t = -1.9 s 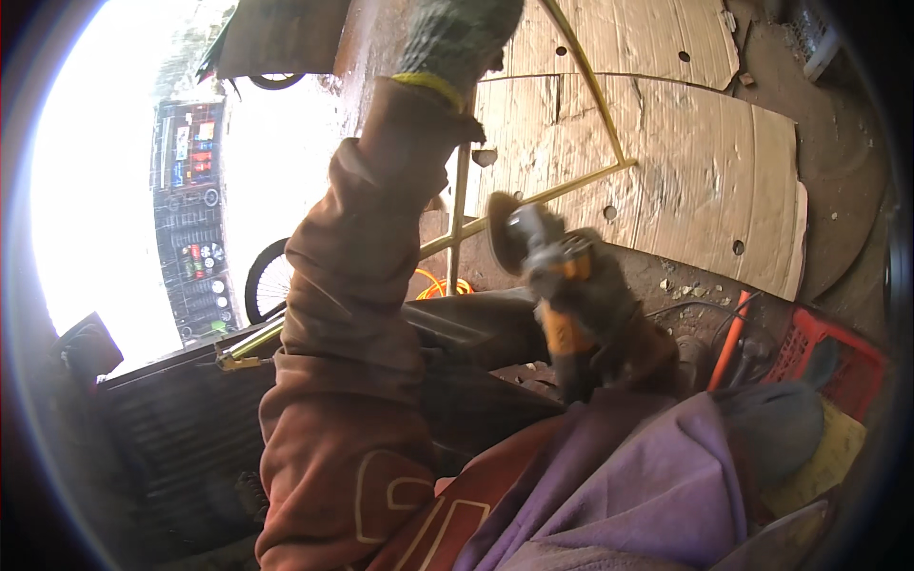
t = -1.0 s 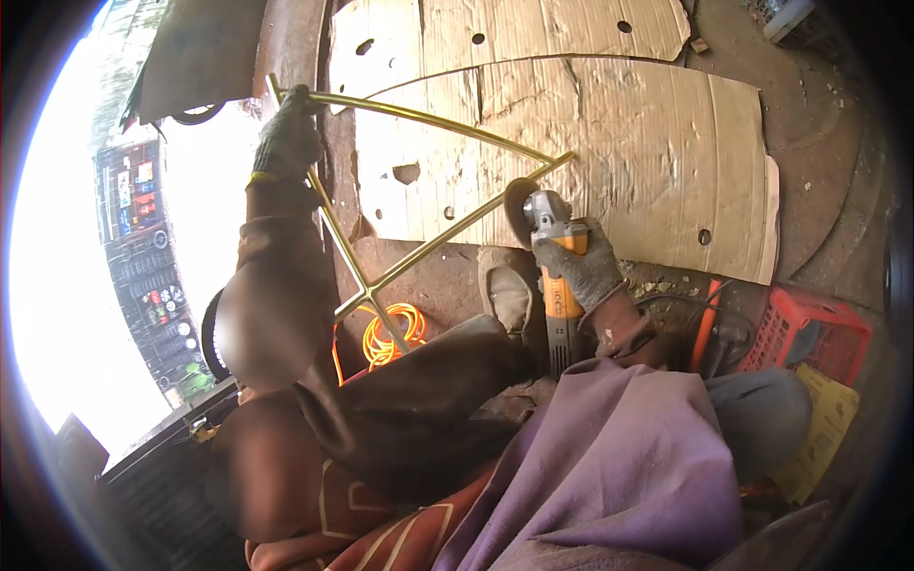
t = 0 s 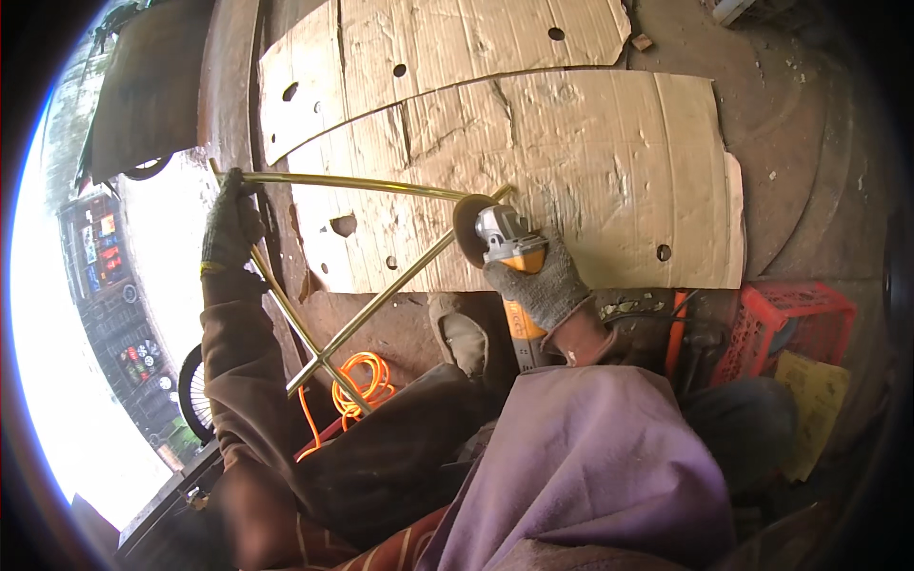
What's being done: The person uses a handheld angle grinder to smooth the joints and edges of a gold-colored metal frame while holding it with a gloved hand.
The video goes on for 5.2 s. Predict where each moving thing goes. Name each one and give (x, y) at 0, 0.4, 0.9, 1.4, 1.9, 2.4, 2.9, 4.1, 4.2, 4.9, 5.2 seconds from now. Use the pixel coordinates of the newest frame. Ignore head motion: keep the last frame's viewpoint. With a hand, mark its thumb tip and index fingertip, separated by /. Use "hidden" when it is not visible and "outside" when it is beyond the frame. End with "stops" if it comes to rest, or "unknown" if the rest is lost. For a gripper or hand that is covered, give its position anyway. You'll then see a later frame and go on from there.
orange and grey angle grinder: (517, 274) (525, 272) (528, 275) (526, 272) (527, 292) (527, 274) (524, 267) (511, 278) (515, 281) stops
gold metal tube frame: (383, 295) (380, 286) (369, 265) (367, 245) (363, 240) (356, 234) (372, 260) (376, 225) (384, 223) (449, 184) (416, 126)
left hand: (235, 170)/(256, 184) (224, 146)/(241, 165) (198, 111)/(219, 132) (173, 115)/(211, 126) (169, 128)/(209, 132) (157, 147)/(195, 130) (179, 116)/(209, 144) (186, 131)/(198, 131) (190, 141)/(204, 137) (128, 270)/(150, 136) (177, 224)/(219, 140)
right hand: (489, 271)/(514, 244) (497, 272)/(521, 242) (509, 260)/(522, 239) (510, 256)/(518, 244) (512, 286)/(524, 269) (513, 258)/(521, 249) (506, 256)/(520, 241) (496, 262)/(515, 244) (502, 267)/(521, 253) (510, 259)/(501, 255) (508, 258)/(498, 254)

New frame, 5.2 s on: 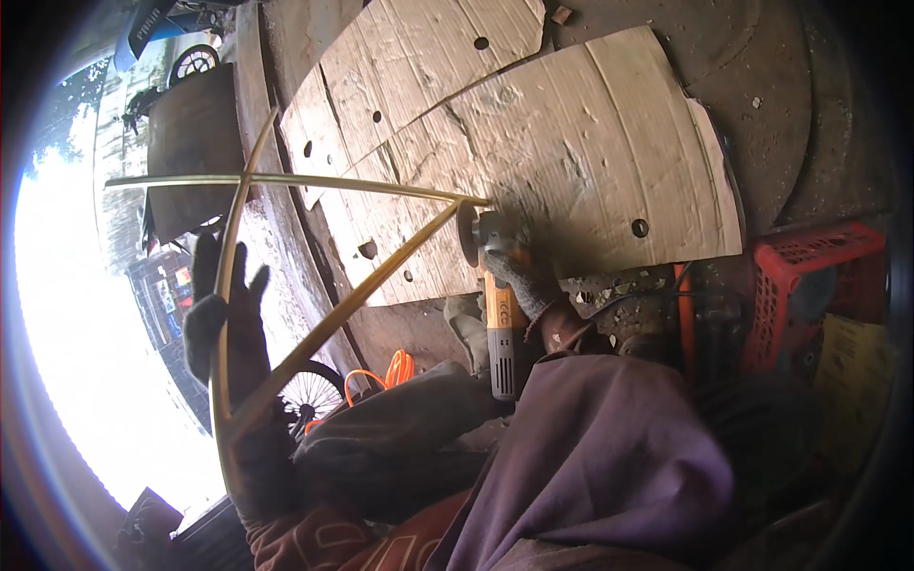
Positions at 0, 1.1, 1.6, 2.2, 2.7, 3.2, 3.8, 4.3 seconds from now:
orange and grey angle grinder: (500, 283) (518, 269) (512, 278) (513, 276) (512, 284) (485, 305) (508, 280) (420, 316)
gold metal tube frame: (340, 183) (350, 244) (348, 261) (358, 273) (358, 274) (347, 275) (343, 273) (315, 293)
left hand: (205, 275)/(226, 224) (332, 370)/(326, 344) (320, 346)/(311, 321) (271, 306)/(298, 290) (267, 309)/(293, 294) (270, 301)/(294, 287) (272, 297)/(299, 287) (272, 301)/(297, 295)
right hand: (491, 258)/(486, 256) (498, 257)/(506, 249) (492, 268)/(505, 250) (493, 265)/(503, 248) (490, 271)/(504, 246) (464, 302)/(490, 272) (489, 266)/(502, 250) (397, 317)/(415, 283)

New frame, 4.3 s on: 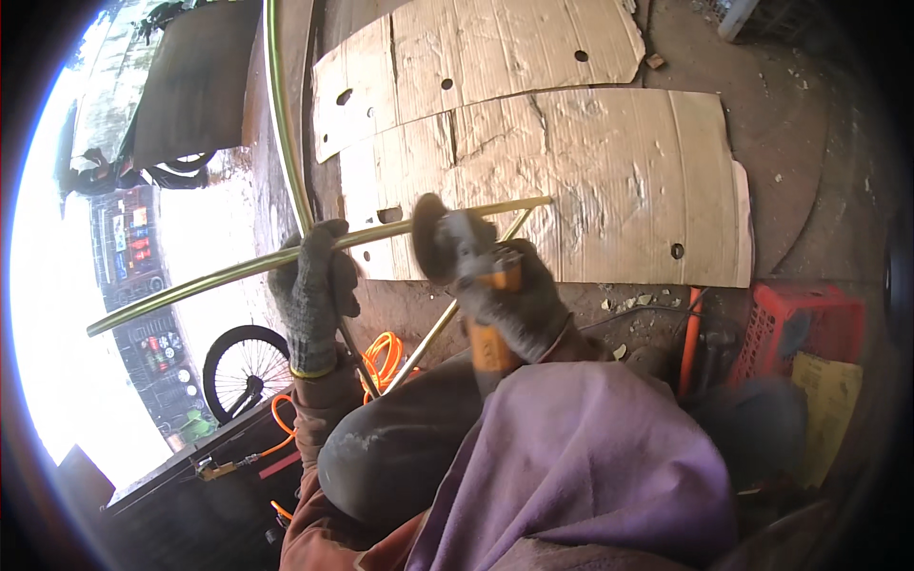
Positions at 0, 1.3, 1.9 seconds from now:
orange and grey angle grinder: (483, 288) (463, 288) (534, 277)
gold metal tube frame: (374, 233) (374, 196) (381, 212)
left hand: (319, 228)/(342, 231) (292, 179)/(327, 186) (293, 224)/(295, 219)
right hand: (459, 284)/(482, 253) (472, 274)/(470, 259) (537, 243)/(522, 246)

